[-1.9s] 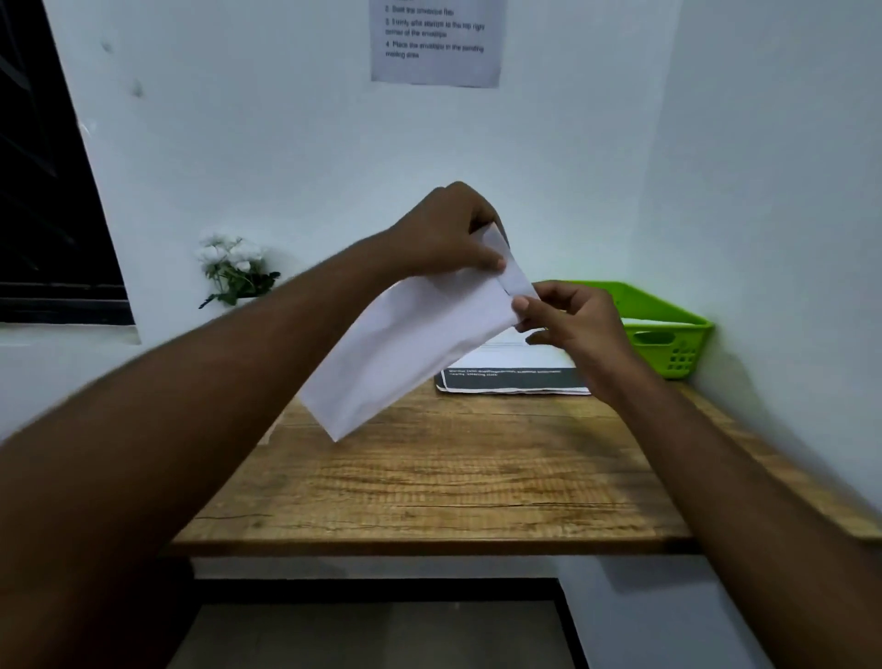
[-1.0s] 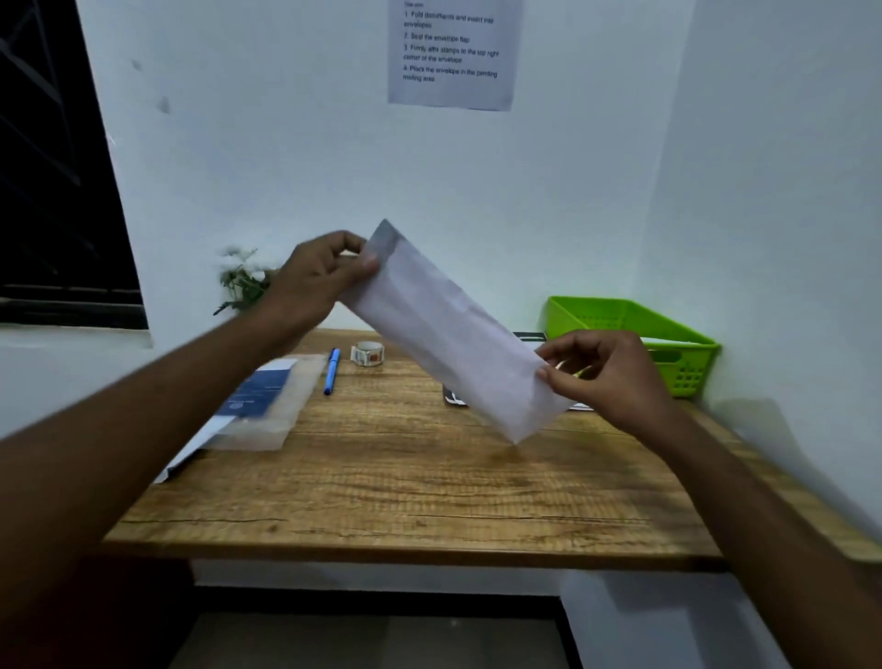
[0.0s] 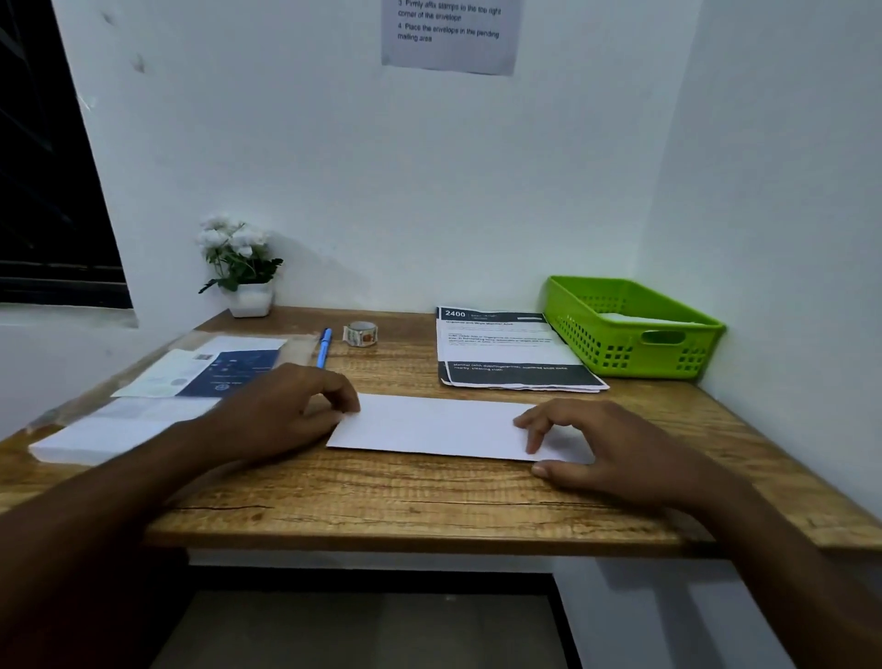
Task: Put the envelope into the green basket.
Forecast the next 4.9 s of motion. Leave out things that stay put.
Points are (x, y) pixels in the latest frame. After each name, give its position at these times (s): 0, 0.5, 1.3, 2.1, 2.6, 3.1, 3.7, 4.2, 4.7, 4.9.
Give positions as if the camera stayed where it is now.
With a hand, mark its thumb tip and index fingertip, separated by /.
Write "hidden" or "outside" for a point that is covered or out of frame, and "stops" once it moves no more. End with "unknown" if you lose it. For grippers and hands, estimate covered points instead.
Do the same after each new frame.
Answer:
roll of stamps: (361, 334) (361, 334) (370, 331) (441, 303) (441, 307) (439, 314) (439, 319) (424, 322) (382, 335) (383, 334)
left hand: (348, 415)/(361, 413) (394, 414)/(380, 400) (373, 334)/(380, 302) (443, 335)/(447, 293) (442, 336)/(441, 297) (448, 343)/(442, 301) (451, 343)/(442, 308) (438, 341)/(425, 321) (377, 340)/(382, 310) (379, 341)/(383, 313)
right hand: (536, 471)/(530, 449) (490, 420)/(485, 412) (439, 361)/(439, 365) (448, 318)/(455, 298) (458, 312)/(456, 287) (453, 322)/(449, 301) (458, 312)/(455, 309) (464, 303)/(458, 302) (453, 319)/(456, 304) (454, 326)/(456, 308)

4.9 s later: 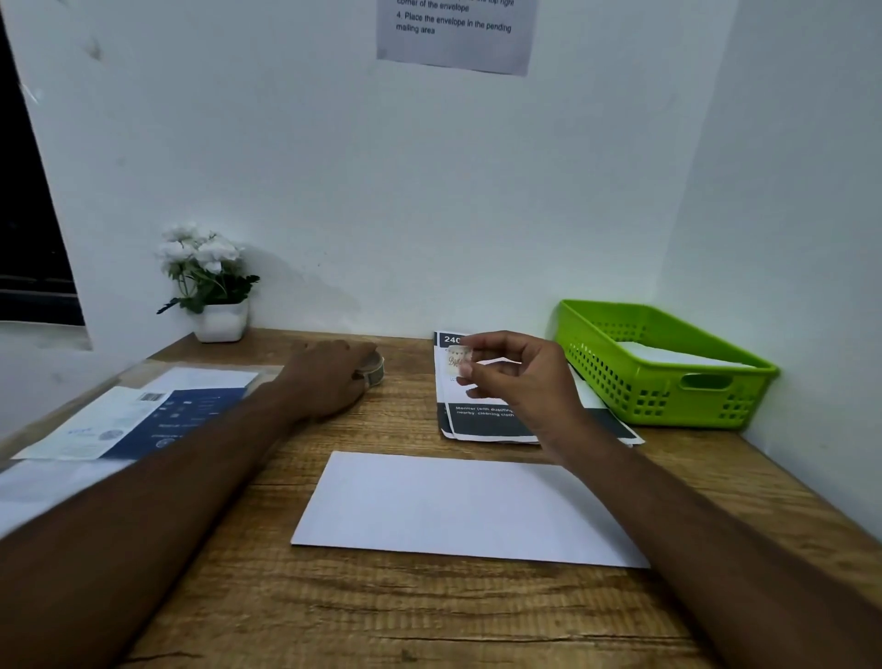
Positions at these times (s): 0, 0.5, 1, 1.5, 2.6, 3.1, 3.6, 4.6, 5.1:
small postage stamp: (459, 356) (450, 372) (447, 362) (444, 366) (595, 475) (598, 479) (579, 471) (591, 452) (589, 456)
left hand: (368, 376)/(372, 342) (392, 347)/(389, 345) (446, 339)/(447, 357) (445, 335)/(444, 360) (593, 497)/(593, 443) (594, 499)/(552, 468) (559, 450)/(560, 445) (564, 427)/(569, 427) (559, 429)/(563, 428)
right hand: (460, 369)/(462, 347) (452, 387)/(450, 356) (452, 383)/(456, 332) (447, 382)/(447, 341) (598, 474)/(599, 468) (596, 473)/(600, 477) (585, 461)/(584, 462) (578, 443)/(595, 444) (590, 441)/(581, 438)

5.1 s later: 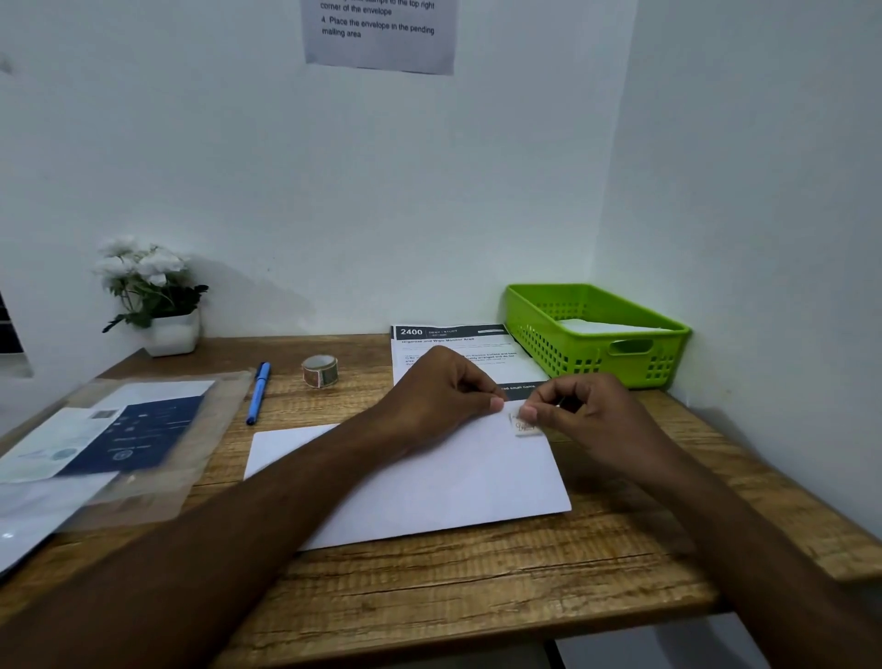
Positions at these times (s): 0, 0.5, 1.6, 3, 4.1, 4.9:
white envelope: (413, 470) (414, 473) (409, 474) (396, 470) (572, 285) (616, 324)
small postage stamp: (524, 421) (522, 425) (521, 426) (511, 428) (682, 310) hidden
left hand: (499, 401)/(504, 399) (497, 402)/(504, 401) (509, 414)/(509, 411) (500, 394)/(497, 404) (624, 368)/(590, 367) (572, 393)/(589, 378)
right hand: (521, 407)/(518, 407) (512, 412)/(524, 419) (501, 413)/(542, 389) (516, 408)/(513, 433) (673, 305)/(677, 302) (676, 322)/(682, 324)

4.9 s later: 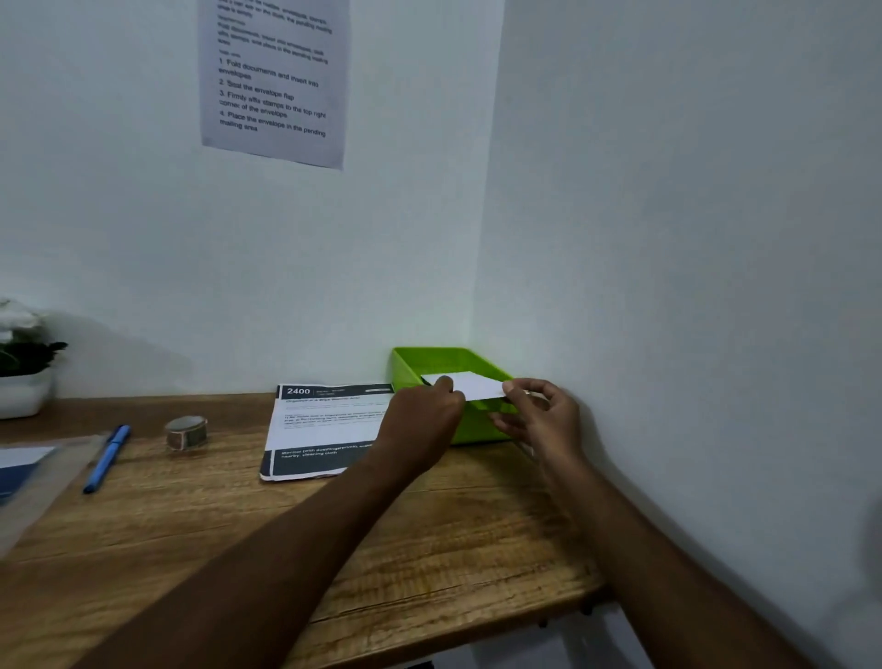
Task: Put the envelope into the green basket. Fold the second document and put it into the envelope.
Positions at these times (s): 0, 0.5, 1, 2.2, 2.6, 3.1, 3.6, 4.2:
printed document headed 2400: (331, 428) (331, 428) (331, 428) (331, 428) (320, 427) (319, 426) (318, 429) (278, 491)
left hand: (424, 446)/(434, 433) (443, 404)/(447, 398) (453, 401)/(443, 396) (280, 475)/(273, 465) (285, 470)/(276, 467) (275, 457)/(276, 457) (270, 458)/(274, 456) (174, 586)/(197, 576)
right hand: (504, 384)/(510, 385) (500, 383)/(503, 392) (496, 398)/(494, 385) (367, 465)/(362, 460) (370, 466)/(376, 461) (380, 460)/(382, 452) (384, 459)/(383, 455) (356, 548)/(358, 542)

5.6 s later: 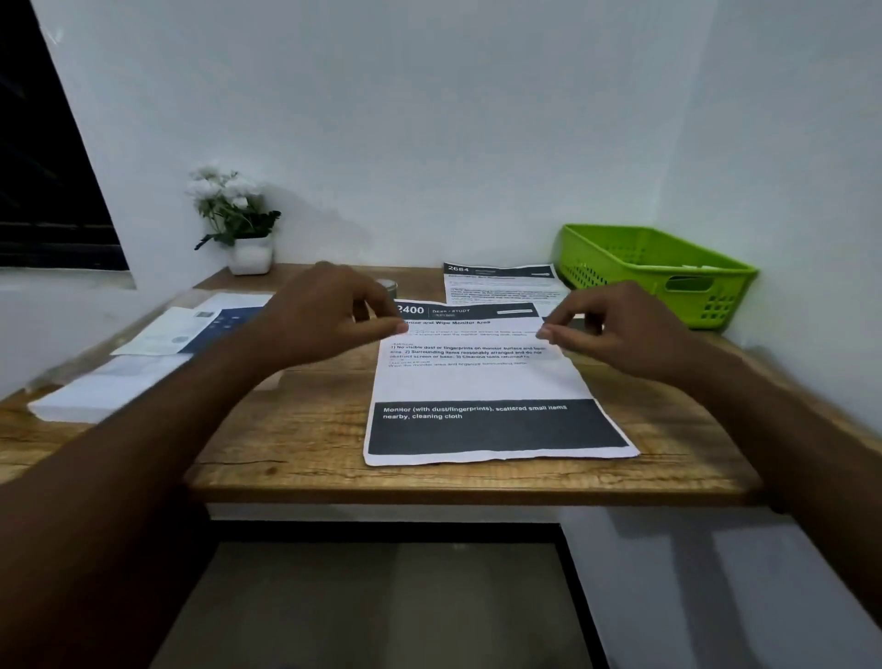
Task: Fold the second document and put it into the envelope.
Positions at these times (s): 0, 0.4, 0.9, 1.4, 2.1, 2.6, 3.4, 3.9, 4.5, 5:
printed document headed 2400: (482, 379) (480, 373) (477, 372) (482, 392) (484, 392) (483, 389) (476, 375) (476, 391) (474, 395) (472, 373)
left hand: (413, 326)/(403, 327) (407, 301)/(365, 311) (403, 325)/(384, 317) (377, 323)/(394, 322) (418, 347)/(402, 323) (422, 345)/(402, 309) (395, 365)/(385, 331) (389, 360)/(402, 346) (412, 369)/(423, 339) (417, 361)/(405, 328)
right hand: (539, 329)/(549, 337) (508, 314)/(512, 290) (500, 333)/(512, 271) (521, 334)/(523, 325) (518, 348)/(506, 324) (515, 348)/(498, 300) (516, 303)/(511, 311) (516, 361)/(493, 334) (516, 371)/(485, 334) (509, 372)/(476, 308)

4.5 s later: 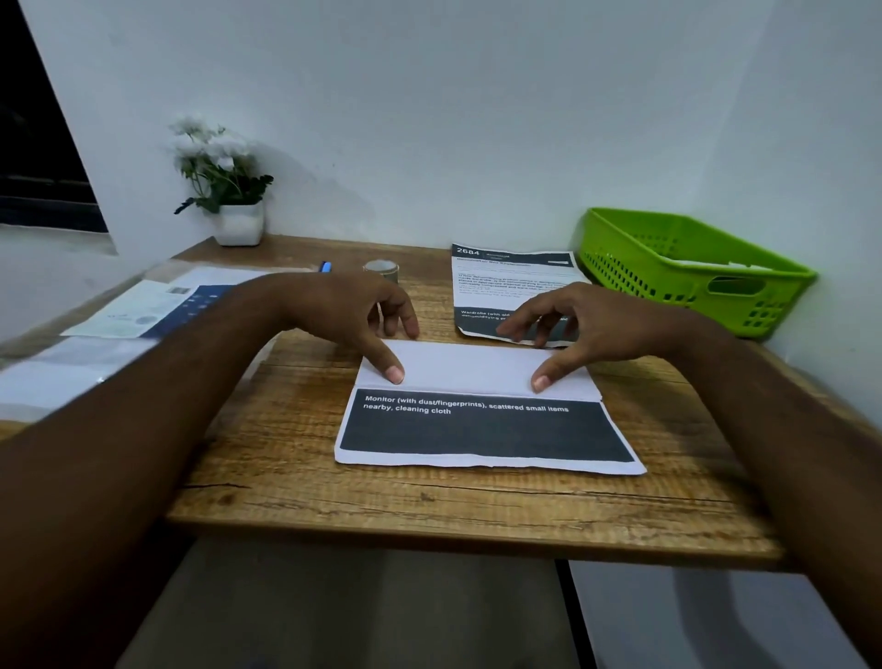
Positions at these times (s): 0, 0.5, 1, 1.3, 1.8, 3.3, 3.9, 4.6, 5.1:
printed document headed 2400: (480, 403) (479, 378) (481, 364) (477, 356) (486, 369) (477, 408) (479, 413) (482, 407) (482, 407)
left hand: (409, 372)/(424, 335) (415, 363)/(404, 323) (429, 346)/(408, 321) (423, 333)/(404, 314) (406, 380)/(413, 354) (456, 382)/(435, 367) (323, 399)/(323, 386) outside (15, 345)/outside
right hand: (531, 381)/(497, 333) (523, 382)/(488, 302) (520, 361)/(515, 322) (520, 353)/(520, 327) (512, 351)/(505, 353) (477, 425)/(474, 391) (447, 388)/(477, 377) (74, 402)/(69, 400) (83, 376)/(62, 373)

